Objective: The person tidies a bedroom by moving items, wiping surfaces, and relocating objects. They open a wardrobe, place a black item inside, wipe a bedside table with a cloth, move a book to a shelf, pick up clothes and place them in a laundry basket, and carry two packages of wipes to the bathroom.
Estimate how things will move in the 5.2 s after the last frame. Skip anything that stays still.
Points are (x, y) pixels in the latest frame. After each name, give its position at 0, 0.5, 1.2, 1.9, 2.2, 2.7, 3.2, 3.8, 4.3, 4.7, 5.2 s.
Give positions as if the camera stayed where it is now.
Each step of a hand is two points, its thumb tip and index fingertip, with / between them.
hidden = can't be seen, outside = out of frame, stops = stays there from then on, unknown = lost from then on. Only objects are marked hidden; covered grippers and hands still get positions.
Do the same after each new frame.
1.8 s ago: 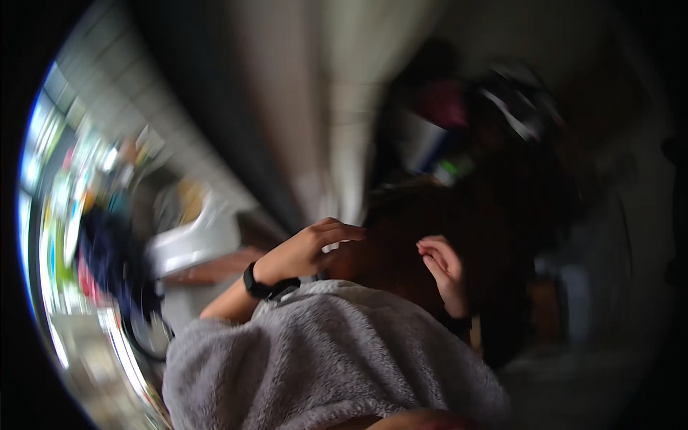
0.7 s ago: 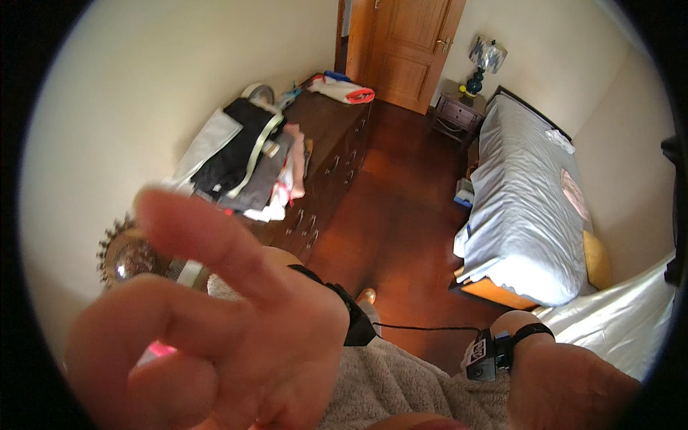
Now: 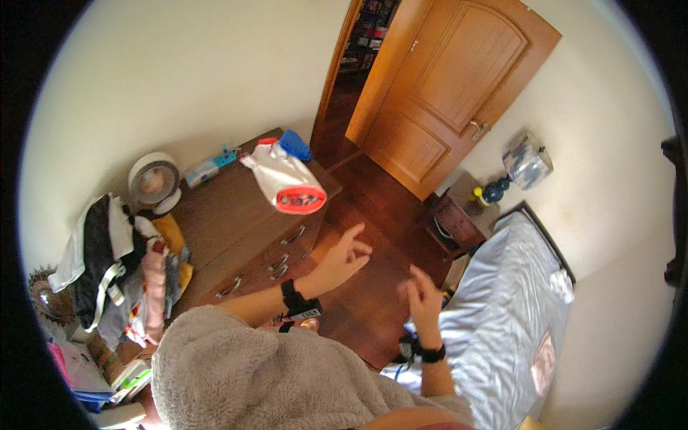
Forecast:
left hand: (363, 263)/(364, 232) (432, 158)/(428, 154) (383, 62)/(382, 58) (315, 48)/(313, 53) (302, 25)/(298, 27) (276, 18)/(273, 21) (249, 12)/(247, 13) (224, 16)/(223, 18) (205, 27)/(204, 28) (191, 38)/(191, 40) (175, 56)/(175, 60)
right hand: (412, 290)/(415, 273) (470, 191)/(470, 189) (419, 80)/(417, 80) (339, 28)/(337, 28) (331, 26)/(330, 27) (290, 11)/(289, 12) (257, 9)/(255, 10) (225, 11)/(223, 11) (216, 16)/(213, 17) (194, 24)/(193, 26) (174, 49)/(174, 52)

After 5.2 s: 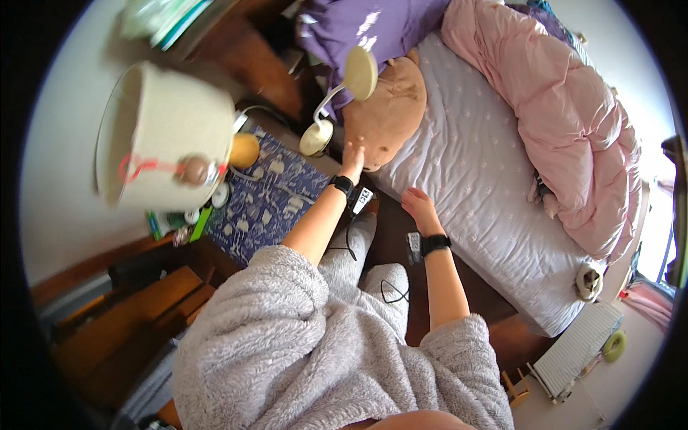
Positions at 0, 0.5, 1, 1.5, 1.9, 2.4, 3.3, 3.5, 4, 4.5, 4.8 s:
flat brown plush bear cushion: (386, 111) (406, 103) (389, 114) (371, 100) (388, 90) (472, 138) (519, 180) stops
purple floral pillow: (360, 29) (360, 29) (360, 29) (360, 29) (360, 29) (360, 29) (453, 80) (443, 81) (438, 81) (431, 96) (431, 96)
left hand: (361, 144)/(356, 143) (355, 121)/(354, 125) (343, 110)/(339, 110) (335, 95)/(323, 94) (371, 92)/(366, 91) (403, 83)/(382, 62) (441, 130)/(424, 117) (420, 136)/(407, 136) (416, 150)/(401, 141) (424, 272)/(436, 263) (440, 312)/(444, 303)
right hand: (407, 192)/(407, 187) (435, 119)/(436, 110) (421, 140)/(422, 143) (410, 126)/(408, 129) (425, 97)/(425, 88) (502, 160)/(505, 148) (487, 121)/(492, 119) (463, 129)/(476, 121) (463, 149)/(466, 136) (492, 321)/(492, 308) (465, 375)/(472, 364)

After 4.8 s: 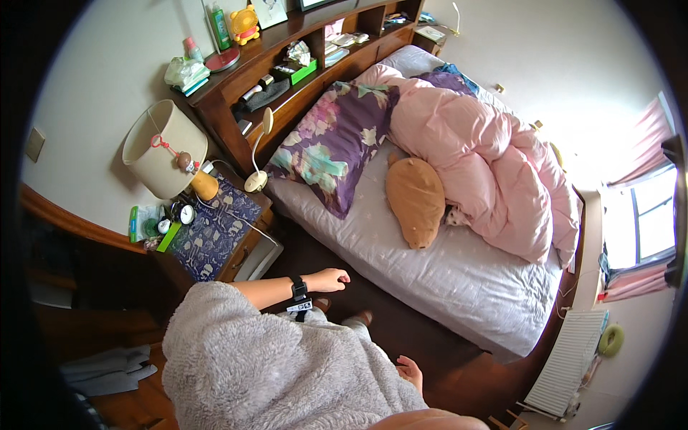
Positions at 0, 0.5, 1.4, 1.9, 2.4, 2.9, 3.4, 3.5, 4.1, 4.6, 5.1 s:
left hand: (342, 285)/(348, 280) (457, 334)/(461, 330) (595, 370)/(590, 369) (602, 316)/(598, 319) (621, 245)/(620, 244) (614, 194)/(613, 193) (603, 140)/(603, 141) (600, 132)/(599, 132) (576, 110)/(574, 110) (549, 69)/(546, 66) (527, 54)/(522, 54)
right hand: (396, 370)/(401, 357) (465, 424)/(474, 418) (558, 410)/(560, 407) (614, 330)/(615, 326) (622, 283)/(622, 279) (625, 196)/(625, 193) (614, 166)/(612, 165) (610, 158)/(608, 156) (578, 99)/(577, 97) (548, 67)/(545, 67) (514, 35)/(512, 34)

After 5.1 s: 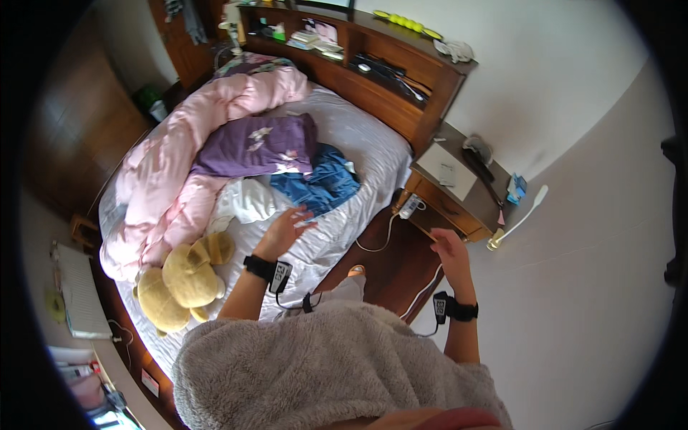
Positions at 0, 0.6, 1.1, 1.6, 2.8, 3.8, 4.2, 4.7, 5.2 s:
off-white cleaning cloth: (455, 51) (460, 44) (438, 42) (418, 33) (437, 31) stops
gray-white eye massager: (478, 147) (478, 147) (478, 147) (474, 144) (484, 132) (475, 138) stops
blue and white wet wipes pack: (513, 191) (513, 191) (513, 191) (513, 191) (513, 191) (513, 191) (506, 177) (509, 173) (498, 148)
small blue box: (520, 186) (520, 186) (520, 186) (520, 186) (520, 186) (520, 186) (515, 179) (517, 174) (509, 152)
left hand: (294, 208)/(306, 205) (467, 41)/(464, 36) (463, 50)/(468, 44) (437, 37)/(439, 34) (460, 37)/(459, 29) (478, 111)/(480, 112) (480, 114)/(481, 115) (479, 117)/(480, 118) (477, 127)/(474, 125)
right hand: (436, 245)/(434, 233) (489, 173)/(485, 171) (487, 156)/(486, 157) (482, 155)/(482, 152) (491, 145)/(490, 140) (508, 183)/(505, 187) (510, 183)/(507, 185) (521, 175)/(516, 178) (512, 157)/(507, 159)

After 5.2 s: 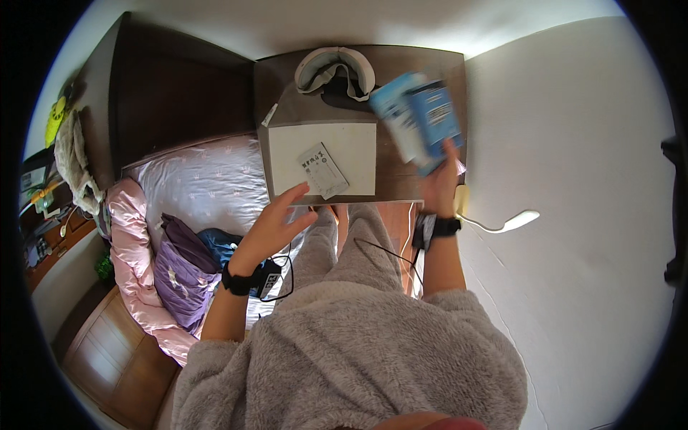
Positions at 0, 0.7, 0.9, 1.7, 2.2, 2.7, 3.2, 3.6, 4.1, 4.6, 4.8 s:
off-white cleaning cloth: (74, 161) (74, 161) (74, 161) (74, 161) (74, 161) (74, 161) (74, 161) (124, 215) (237, 416) outside (248, 413)
blue and white wet wipes pack: (402, 118) (255, 366) (260, 423) outside outside outside (239, 408) stops
small blue box: (434, 118) (268, 394) outside (312, 420) outside outside (231, 415) (234, 424) (230, 425) (225, 427) (240, 428)
white Cotton Soft pack: hidden hidden (255, 363) (321, 404) (353, 419) (311, 407) (234, 376) (229, 386) (226, 391) (226, 396) (232, 397)
left hand: (310, 216)/(307, 184) (287, 317)/(281, 298) (270, 376)/(265, 361) (327, 407)/(326, 401) (361, 423)/(358, 417) (318, 412)/(311, 405) (244, 385)/(237, 373) (239, 393)/(226, 382) (240, 401)/(228, 387) (237, 406)/(224, 393) (237, 408)/(225, 390)
right hand: (445, 142)/(435, 129) (316, 318)/(311, 290) (304, 374)/(291, 359) (297, 405)/(298, 394) (327, 424)/(337, 419) (303, 408)/(308, 405) (173, 340)/(171, 327) (125, 264)/(107, 245) (251, 410)/(233, 418) (245, 417)/(228, 425) (251, 406)/(242, 402)

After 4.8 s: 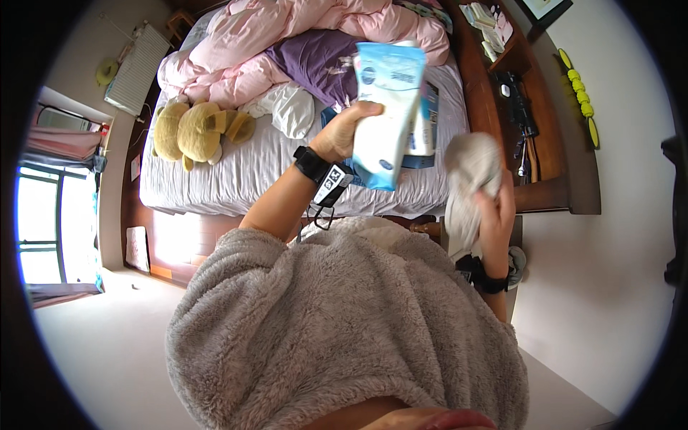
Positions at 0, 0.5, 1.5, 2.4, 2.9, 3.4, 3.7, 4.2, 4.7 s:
off-white cleaning cloth: (471, 181) (449, 209) (572, 235) (572, 235) (572, 235) (572, 235) (572, 235) (572, 235) hidden
blue and white wet wipes pack: (385, 114) (407, 149) (257, 211) (107, 266) (92, 251) (81, 185) (85, 148) (112, 75) (132, 36)
small blue box: (429, 129) (436, 186) hidden (108, 242) (93, 229) (89, 166) (91, 135) (117, 65) (142, 34)
white Cotton Soft pack: (420, 124) (444, 148) (283, 199) (102, 251) (89, 240) (85, 173) (91, 123) (121, 54) (145, 24)
left hand: (377, 107)/(399, 102) (406, 132)/(425, 137) (246, 206)/(267, 194) (101, 267)/(107, 259) (87, 252)/(92, 249) (78, 182)/(82, 180) (83, 146)/(87, 146) (109, 75)/(114, 73) (129, 37)/(133, 35)
right hand: (474, 190)/(476, 176) (457, 201)/(455, 171) (350, 190)/(342, 179) (109, 247)/(112, 247) (91, 229)/(90, 224) (84, 174)/(87, 175) (89, 124)/(94, 121) (118, 55)/(123, 52) (143, 25)/(147, 24)

